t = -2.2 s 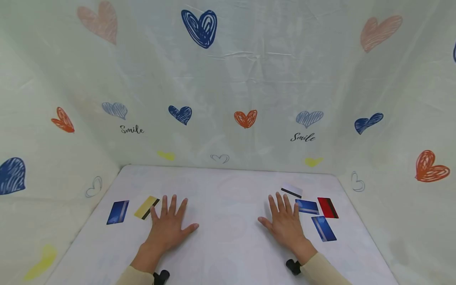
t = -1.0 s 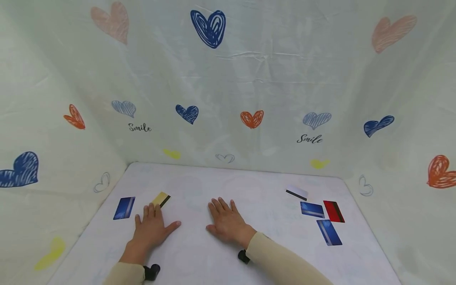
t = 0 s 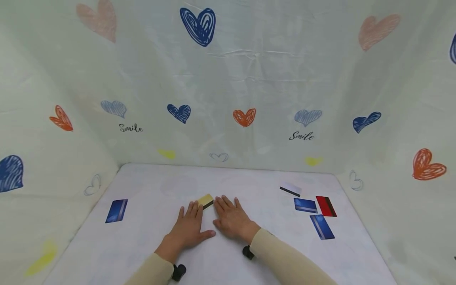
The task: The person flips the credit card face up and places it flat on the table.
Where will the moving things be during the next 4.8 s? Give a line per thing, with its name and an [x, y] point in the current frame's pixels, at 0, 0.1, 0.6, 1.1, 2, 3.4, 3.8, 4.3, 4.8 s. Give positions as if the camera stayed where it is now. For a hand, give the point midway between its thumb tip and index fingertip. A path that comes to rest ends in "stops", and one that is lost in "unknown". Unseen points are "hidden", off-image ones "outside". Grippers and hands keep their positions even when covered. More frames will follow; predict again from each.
gold credit card: [204, 202] [207, 203] [220, 206] stops
right hand: [211, 214] [213, 213] [223, 219] [228, 224] [227, 212] [227, 212] [225, 211] [222, 212] [220, 212]

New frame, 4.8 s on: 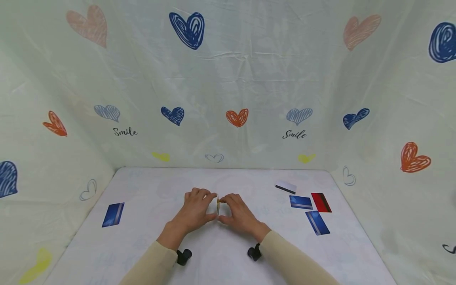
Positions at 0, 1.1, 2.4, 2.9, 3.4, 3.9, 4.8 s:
gold credit card: [218, 207] [214, 205] [211, 204] [208, 205] [208, 206] [211, 206] [203, 202]
left hand: [214, 208] [210, 209] [200, 206] [198, 206] [198, 208] [203, 216] [198, 218]
right hand: [216, 212] [220, 209] [217, 206] [215, 207] [215, 207] [216, 215] [207, 216]

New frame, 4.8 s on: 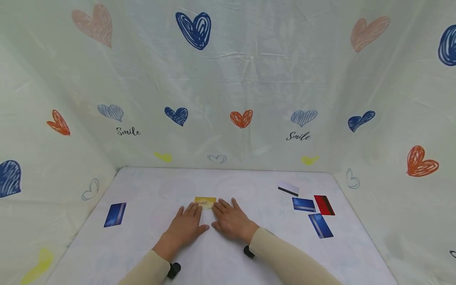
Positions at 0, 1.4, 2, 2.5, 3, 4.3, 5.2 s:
gold credit card: [205, 203] [195, 197] stops
blue credit card: [115, 215] [115, 215] [115, 215] [115, 214] [123, 213] [199, 220] [225, 216]
left hand: [201, 219] [192, 215] [165, 212] [127, 221] [134, 225] [203, 243] [220, 235]

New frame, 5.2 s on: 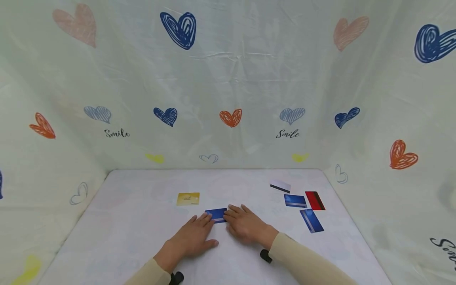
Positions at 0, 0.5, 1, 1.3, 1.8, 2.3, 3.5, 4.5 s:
blue credit card: [217, 215] [216, 216] [216, 215] [216, 215] [216, 212] [215, 206] [214, 204] [213, 213]
left hand: [213, 234] [207, 221] [206, 220] [206, 219] [205, 214] [209, 206] [209, 207] [204, 217]
right hand: [223, 224] [221, 217] [221, 218] [221, 218] [222, 215] [217, 211] [217, 210] [220, 215]

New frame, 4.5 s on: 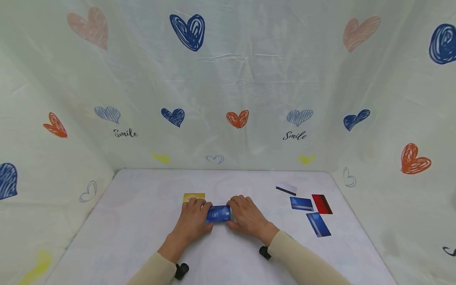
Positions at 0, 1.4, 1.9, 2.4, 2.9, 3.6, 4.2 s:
blue credit card: [219, 214] [219, 217] [218, 217] [207, 216] [196, 215] [192, 214] [192, 213]
left hand: [209, 217] [209, 224] [214, 233] [204, 232] [194, 233] [190, 232] [189, 233]
right hand: [225, 216] [227, 221] [223, 229] [212, 229] [202, 229] [198, 228] unknown

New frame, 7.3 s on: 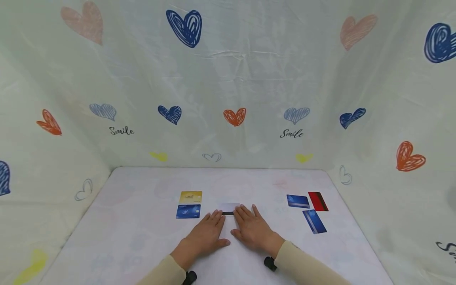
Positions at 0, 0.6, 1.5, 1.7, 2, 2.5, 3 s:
left hand: [225, 233] [222, 234] [221, 234] [222, 234] [221, 234] [218, 216] [217, 215]

